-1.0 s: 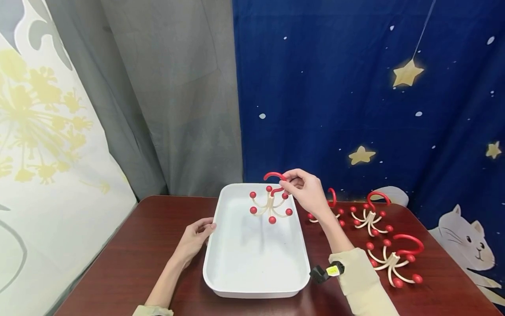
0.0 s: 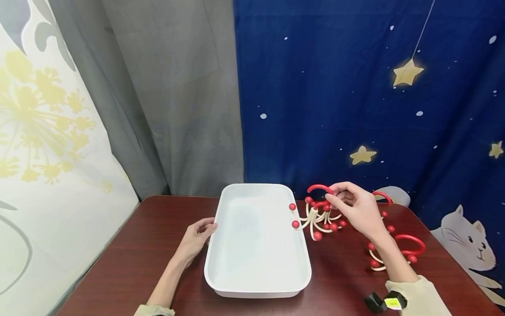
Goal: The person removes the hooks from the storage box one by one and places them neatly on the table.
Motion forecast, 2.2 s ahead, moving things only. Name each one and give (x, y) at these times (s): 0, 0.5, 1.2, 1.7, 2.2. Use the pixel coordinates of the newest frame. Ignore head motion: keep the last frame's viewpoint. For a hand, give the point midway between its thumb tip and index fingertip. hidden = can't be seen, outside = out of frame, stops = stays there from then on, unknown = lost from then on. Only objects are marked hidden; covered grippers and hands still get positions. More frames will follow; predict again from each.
red and cream multi-prong hook: (313, 214) (332, 228) (336, 246) (334, 252) (334, 252)
right hand: (324, 195) (344, 209) (349, 230) (345, 237) (346, 239)

